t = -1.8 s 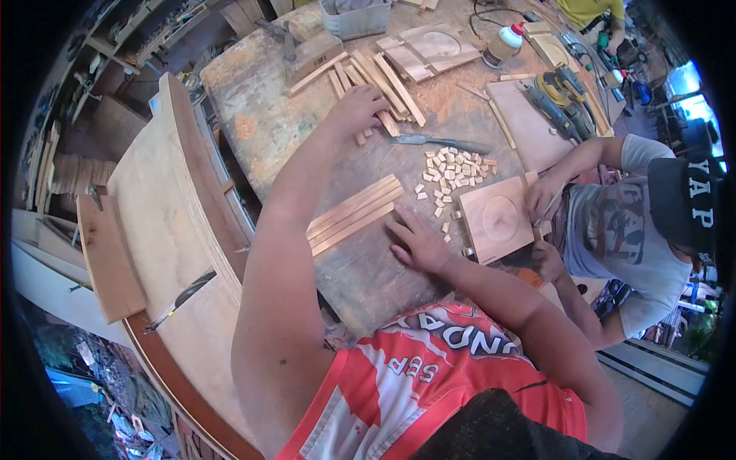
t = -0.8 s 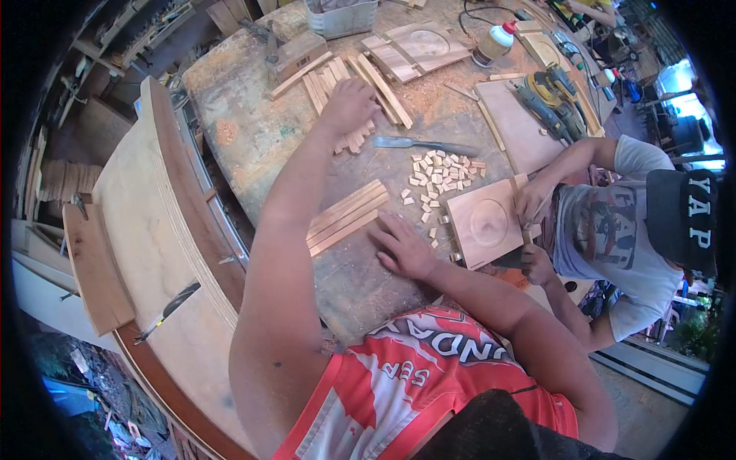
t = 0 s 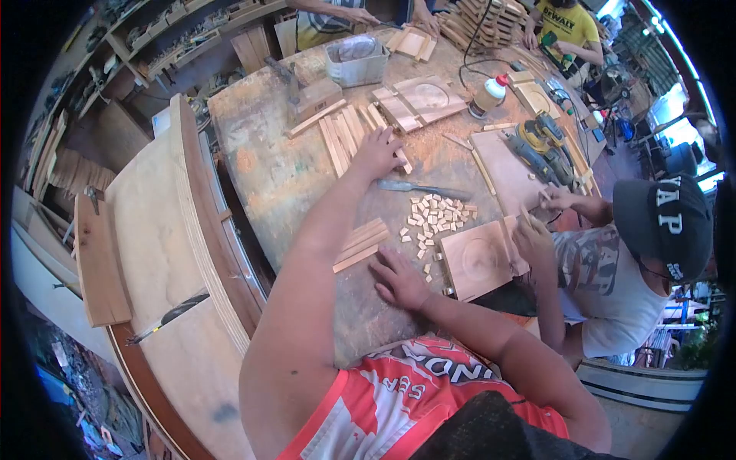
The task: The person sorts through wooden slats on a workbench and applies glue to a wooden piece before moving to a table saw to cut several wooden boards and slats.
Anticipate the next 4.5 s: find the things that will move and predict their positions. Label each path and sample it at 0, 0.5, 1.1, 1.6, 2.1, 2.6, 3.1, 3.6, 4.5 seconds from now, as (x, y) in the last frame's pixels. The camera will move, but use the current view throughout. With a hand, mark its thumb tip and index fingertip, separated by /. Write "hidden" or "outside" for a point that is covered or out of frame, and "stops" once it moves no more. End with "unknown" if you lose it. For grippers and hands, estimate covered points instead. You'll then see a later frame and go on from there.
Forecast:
left hand: (402, 160)/(401, 141) (390, 164)/(387, 144) (404, 156)/(399, 131) (346, 157)/(331, 136) (355, 159)/(338, 135) (361, 162)/(341, 134) (378, 157)/(362, 133) (378, 150)/(387, 141) (326, 134)/(325, 121)

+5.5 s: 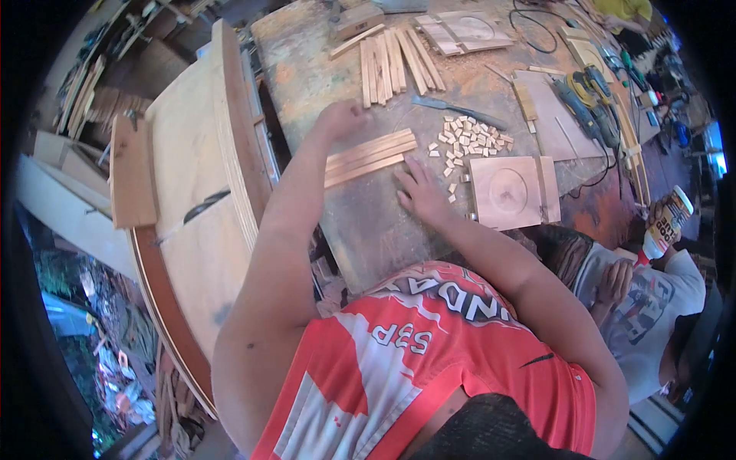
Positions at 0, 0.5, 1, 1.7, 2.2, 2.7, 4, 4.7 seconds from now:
bunch of wooden slats: (368, 154) (374, 184) (376, 199) stops
wooden slat: (365, 170) (382, 191) (396, 211) (398, 211) (403, 177) (432, 43) (434, 50) (428, 48)
left hand: (364, 112)/(352, 106) (391, 196)/(359, 164) (311, 245)/(299, 226) (320, 261)/(309, 244) (320, 259)/(310, 246) (311, 249)/(304, 240) stops
right hand: (401, 191)/(398, 169) (404, 190)/(404, 165) (391, 203)/(400, 171) (390, 211)/(398, 169) (408, 184)/(414, 174) (429, 46)/(434, 44) (435, 58)/(438, 53) (426, 59)/(432, 48)

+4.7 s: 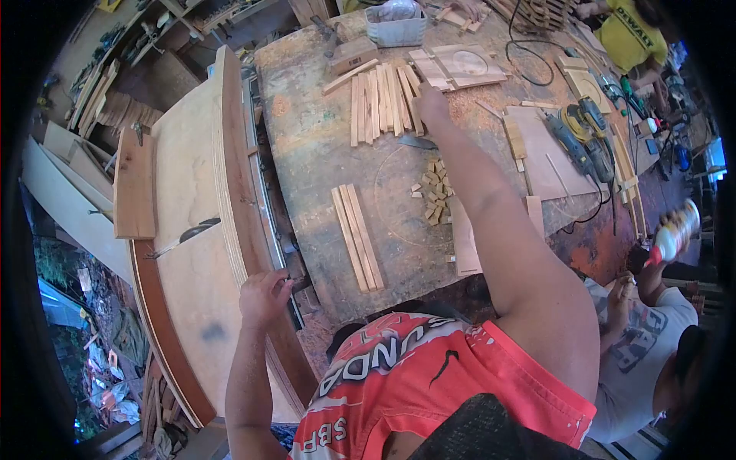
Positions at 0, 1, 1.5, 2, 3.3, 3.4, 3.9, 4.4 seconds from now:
right hand: (416, 97)/(423, 85) (418, 95)/(421, 89) (398, 118)/(409, 103) (393, 118)/(408, 109) (405, 109)/(409, 105) (407, 107)/(411, 103) (410, 101)/(410, 96) (414, 106)/(414, 102)

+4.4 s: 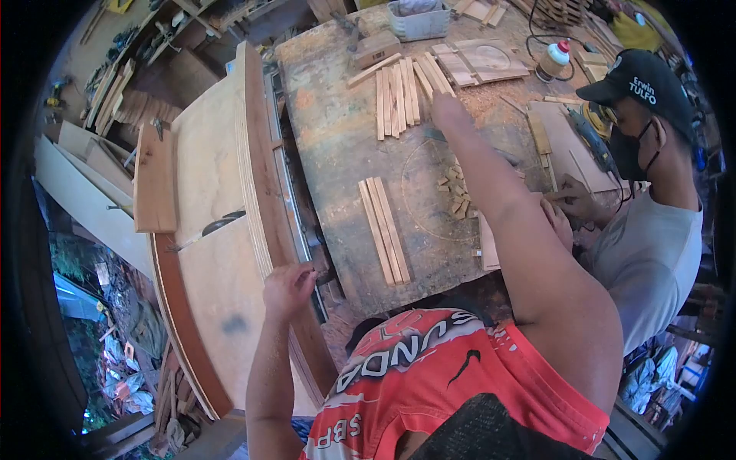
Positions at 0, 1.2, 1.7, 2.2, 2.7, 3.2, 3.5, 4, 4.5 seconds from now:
wooden slat: (425, 86) (428, 85) (428, 91) (434, 74) stops
right hand: (439, 100)/(439, 96) (430, 108)/(450, 88) (428, 118)/(439, 107) (444, 100)/(453, 86) (439, 106)/(447, 92) (444, 98)/(447, 88) (447, 95)/(452, 86) (430, 89)/(438, 73) (428, 98)/(432, 90)

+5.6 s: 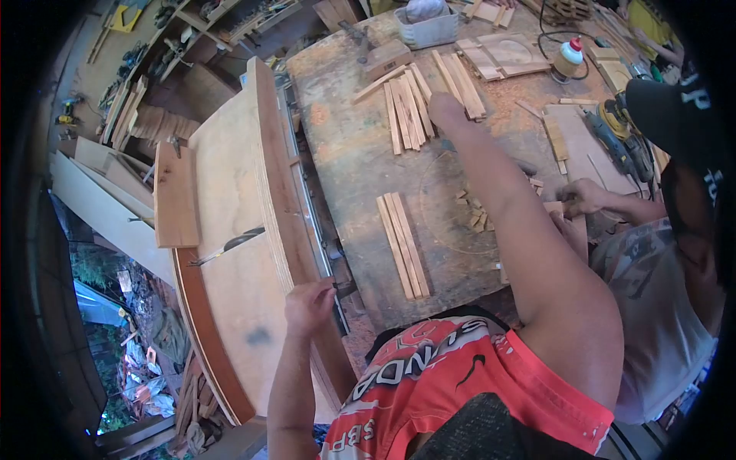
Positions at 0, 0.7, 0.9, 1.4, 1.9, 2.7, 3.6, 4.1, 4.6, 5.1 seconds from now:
wooden slat: (424, 87) (441, 89) (441, 87) (450, 90) (450, 90) (450, 90) (450, 90) (450, 90) hidden hidden
wooden slat: (421, 103) (421, 103) (421, 103) (421, 103) (421, 103) (422, 99) (420, 97) (440, 98) (450, 98) (450, 98)
right hand: (435, 99)/(436, 99) (449, 98)/(449, 97) (447, 97)/(448, 95) (447, 88)/(458, 75) (439, 97)/(451, 77) (419, 115)/(426, 107) (434, 111)/(433, 106) (453, 112)/(455, 109) (457, 103)/(456, 97) (410, 118)/(420, 107)

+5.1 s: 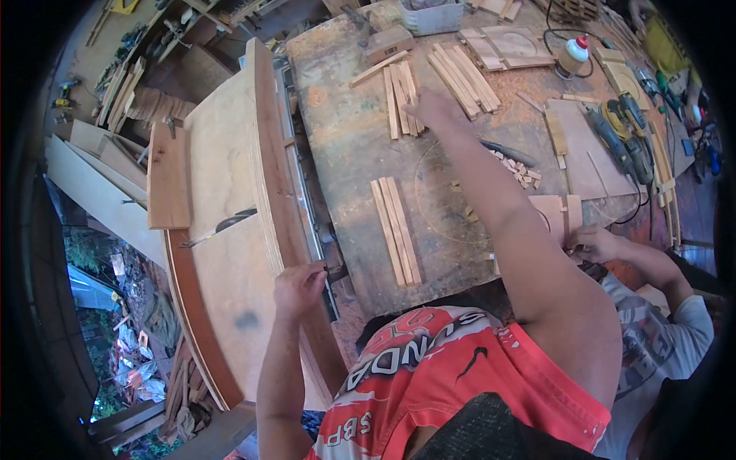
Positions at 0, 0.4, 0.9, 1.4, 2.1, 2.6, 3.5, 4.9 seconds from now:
wooden slat: (412, 92) (410, 92) (400, 87) (443, 83) (446, 88) (446, 88) hidden hidden
wooden slat: hidden hidden (403, 108) (403, 108) (400, 96) (431, 92) (439, 81) (430, 74)
right hand: (408, 103)/(419, 92) (400, 112)/(418, 102) (403, 109)/(414, 93) (450, 100)/(454, 87) (407, 108)/(410, 101) (450, 103)/(447, 95) (450, 95)/(462, 78) (420, 109)/(426, 86)

